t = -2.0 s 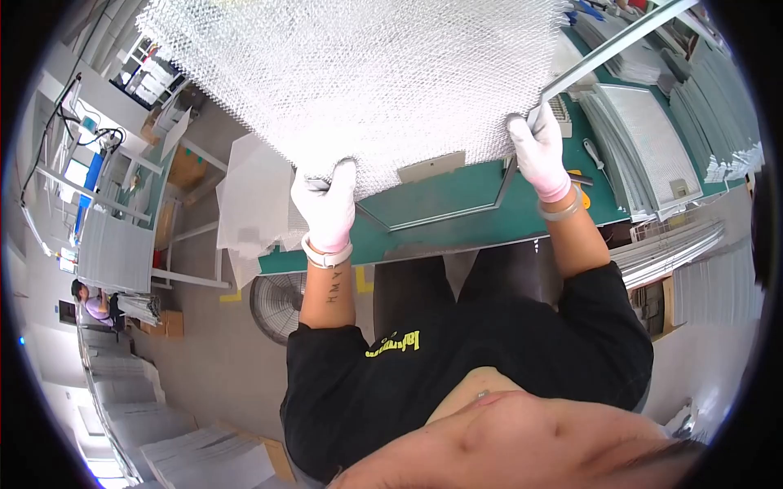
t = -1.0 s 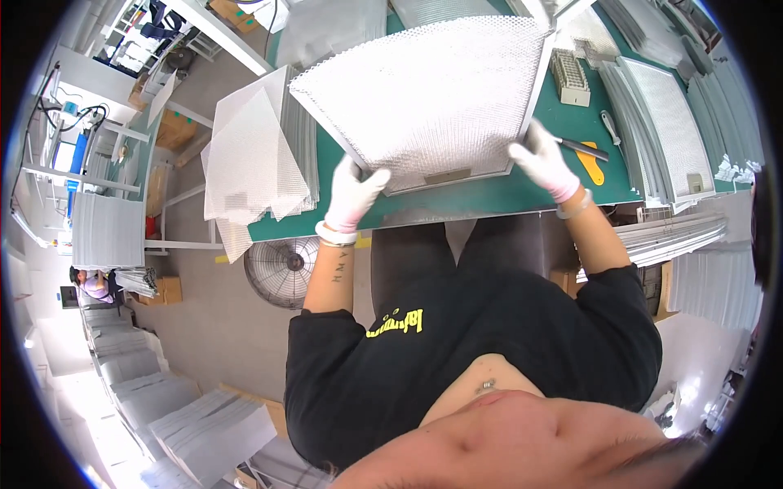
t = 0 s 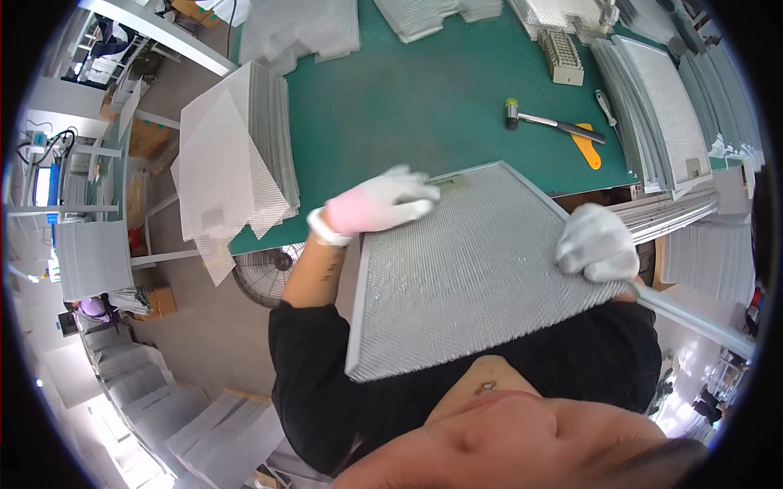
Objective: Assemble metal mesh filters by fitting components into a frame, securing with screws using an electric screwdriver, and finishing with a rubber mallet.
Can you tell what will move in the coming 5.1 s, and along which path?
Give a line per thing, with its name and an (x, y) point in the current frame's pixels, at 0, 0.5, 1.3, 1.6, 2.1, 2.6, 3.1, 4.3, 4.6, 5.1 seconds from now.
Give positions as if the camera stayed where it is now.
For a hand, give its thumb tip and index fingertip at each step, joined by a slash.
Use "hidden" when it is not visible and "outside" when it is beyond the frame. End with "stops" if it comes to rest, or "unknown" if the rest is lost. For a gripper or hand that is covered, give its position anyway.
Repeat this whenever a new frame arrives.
silver mesh filter panel with latch: (471, 269) (457, 186) (442, 137) (440, 146) (430, 165) (417, 167) (408, 150) (377, 170) (389, 183) (394, 168)
aluminium filter frame: (471, 269) (457, 186) (442, 130) (441, 140) (430, 161) (416, 162) (407, 145) (376, 165) (387, 175) (394, 165)
left hand: (424, 210)/(432, 194) (363, 231)/(353, 221) (320, 144)/(319, 142) (327, 146)/(323, 145) (325, 135)/(315, 116) (318, 134)/(234, 132) (307, 112)/(271, 102) (296, 128)/(286, 108) (285, 140)/(281, 111) (323, 139)/(302, 118)
right hand: (577, 277)/(576, 264) (587, 177)/(575, 160) (580, 84)/(547, 41) (584, 95)/(542, 52) (536, 100)/(486, 79) (452, 93)/(397, 77) (454, 82)/(362, 65) (399, 92)/(386, 80) (327, 124)/(329, 104) (433, 119)/(407, 72)

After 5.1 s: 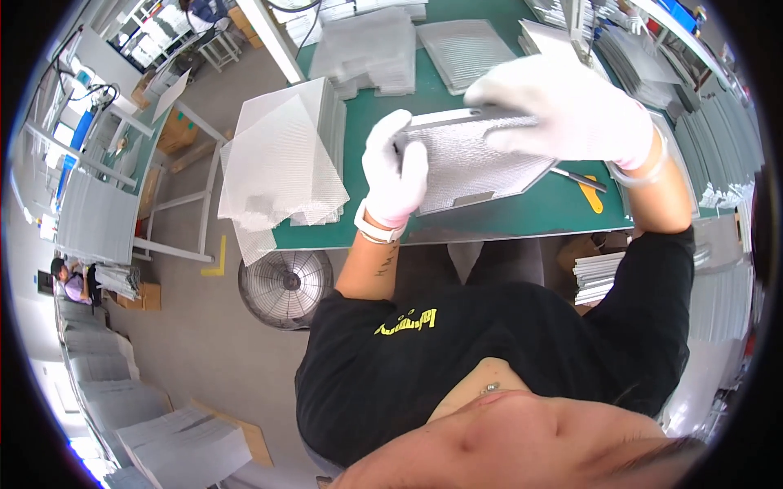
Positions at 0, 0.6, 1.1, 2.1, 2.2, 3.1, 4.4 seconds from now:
silver mesh filter panel with latch: (467, 161) (464, 143) (458, 138) (452, 131) (451, 131) (454, 132) (435, 141)
aluminium filter frame: (467, 159) (465, 139) (459, 135) (453, 129) (451, 129) (455, 129) (433, 147)
rubber mallet: (568, 174) (565, 163) (609, 179) (614, 154) (632, 132) (577, 199) (577, 199)
electric screwdriver with screw feeder: (577, 18) (577, 18) (577, 18) (577, 18) (577, 18) (597, 50) (594, 57)
left hand: (405, 138)/(398, 115) (543, 141)/(562, 136) (556, 148)/(552, 110) (557, 128)/(548, 84) (556, 128)/(547, 83) (560, 134)/(547, 133) (562, 134)/(548, 136)
right hand: (508, 122)/(493, 93) (570, 178)/(571, 170) (615, 201)/(604, 178) (632, 176)/(629, 130) (641, 170)/(635, 126) unknown

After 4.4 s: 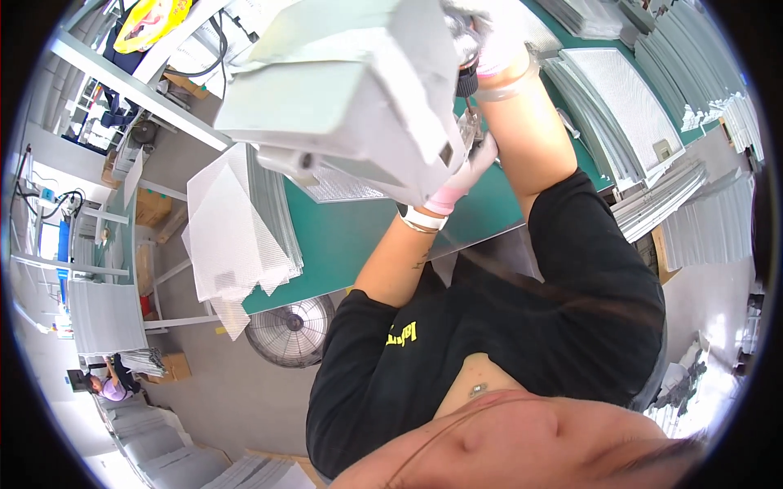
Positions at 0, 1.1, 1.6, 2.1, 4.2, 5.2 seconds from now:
silver mesh filter panel with latch: (349, 187) (393, 225) (495, 263) (507, 275) (473, 184) (628, 103)
aluminium filter frame: (349, 193) (393, 225) (488, 254) (500, 266) (473, 184) (628, 103)
electric screwdriver with screw feeder: (455, 55) (496, 67) (501, 114) (495, 155) hidden hidden
left hand: (490, 127)/(473, 134) (410, 320)/(413, 308) (462, 258)/(443, 255) (476, 278)/(467, 256) (470, 76)/(441, 73) (199, 288)/(189, 274)
right hand: (456, 1)/outside outside (517, 1)/(488, 34) (488, 39)/(470, 94) unknown

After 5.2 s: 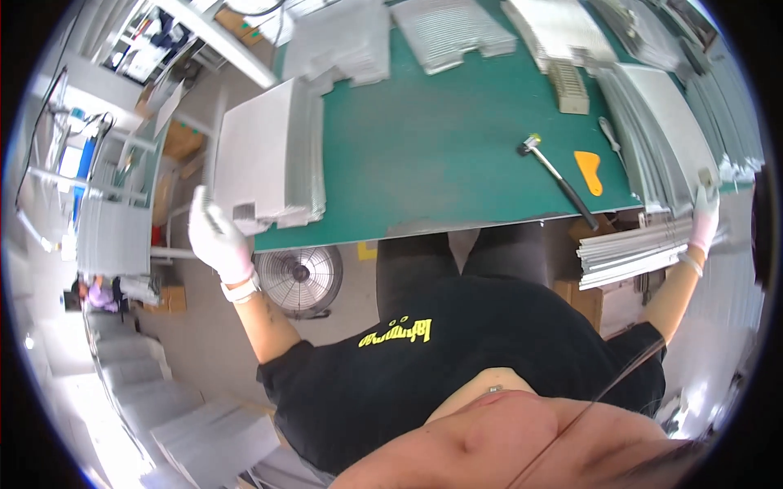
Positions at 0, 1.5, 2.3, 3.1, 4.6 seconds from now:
notched mesh sheet: (254, 153) (426, 154) (422, 164) (421, 161) (426, 150)
notched mesh sheet: (336, 39) (341, 33) (416, 149) (420, 157) (425, 148)
ribbed notched mesh sheet: (450, 27) (450, 27) (450, 27) (450, 27) (414, 112)
left hand: (213, 216)/(206, 201) (273, 35)/(277, 29) (404, 192)/(365, 163) (401, 194)/(374, 165) (388, 205)/(378, 191)
right hand: (694, 182)/(702, 173) (461, 167)/(441, 146) (480, 176)/(490, 129) (479, 175)/(486, 147) (494, 170)/(517, 123)

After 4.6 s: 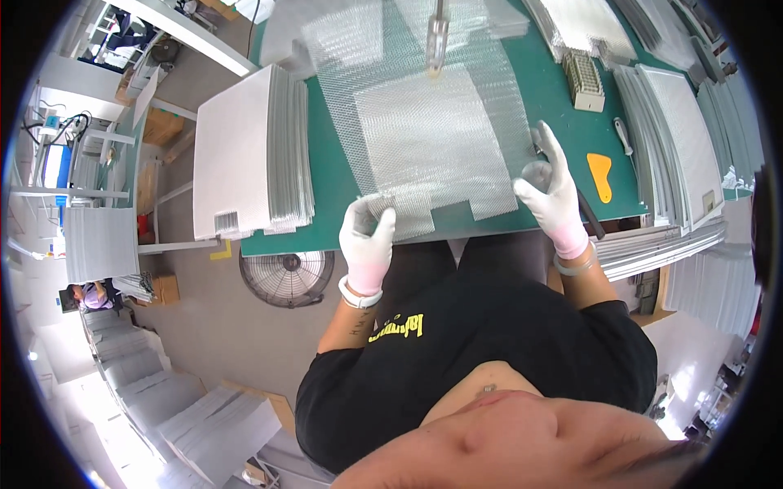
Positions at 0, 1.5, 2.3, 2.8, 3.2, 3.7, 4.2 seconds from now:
notched mesh sheet: (434, 149) (427, 153) (426, 148) (391, 151) stops
notched mesh sheet: (434, 147) (427, 152) (426, 148) (391, 151) stops
ribbed notched mesh sheet: (422, 104) (426, 152) (425, 148) (391, 151) stops
notched mesh sheet: (321, 31) (321, 31) (321, 31) (321, 31) (321, 31) (278, 24) (255, 2)
left hand: (391, 210)/(379, 194) (404, 212)/(373, 189) (406, 210)/(414, 185) (423, 203)/(416, 187) stops
right hand: (512, 182)/(541, 128) (489, 190)/(496, 156) (471, 229)/(482, 176) (343, 9)/(370, 3) (348, 7)/outside (348, 8)/outside outside

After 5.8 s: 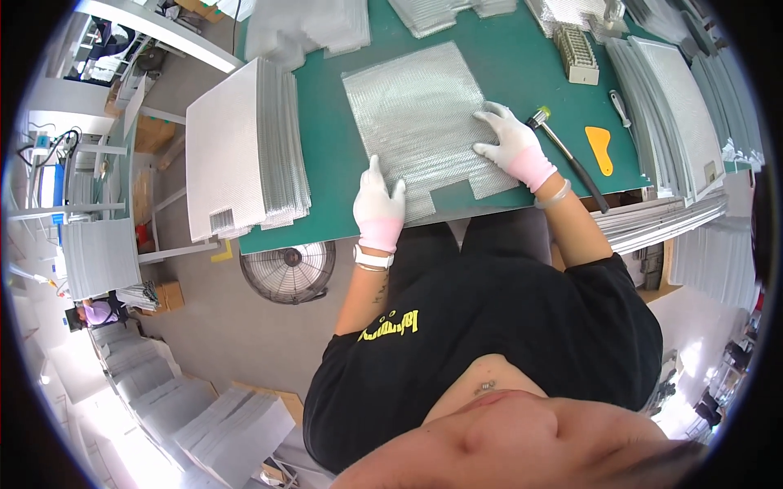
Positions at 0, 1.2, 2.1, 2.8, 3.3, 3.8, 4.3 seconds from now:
notched mesh sheet: (422, 132) (432, 126) (432, 126) (423, 129) (436, 149) (430, 151) (435, 154)
notched mesh sheet: (422, 132) (432, 126) (432, 126) (423, 129) (436, 149) (430, 151) (435, 154)
ribbed notched mesh sheet: (422, 132) (432, 126) (432, 126) (423, 129) (436, 149) (430, 151) (435, 154)
notched mesh sheet: (422, 130) (432, 126) (432, 126) (423, 129) (436, 149) (430, 151) (435, 154)
shiny notched mesh sheet: (577, 15) outside (425, 109) (422, 124) (440, 153) (431, 157) (435, 162)
grey-beige plastic latch: hidden hidden hidden hidden (577, 74) (506, 201) (465, 231)
left hand: (402, 182)/(375, 156) (426, 151)/(408, 121) (412, 178)/(371, 147) (410, 182)/(376, 153) (415, 205)/(404, 169) (426, 227)/(437, 225) (431, 226)/(443, 224)
right hand: (480, 146)/(479, 113) outside (501, 156)/(516, 102) (487, 160)/(494, 127) (584, 78)/(585, 64) (520, 205)/(517, 189) (476, 226)/(464, 223)

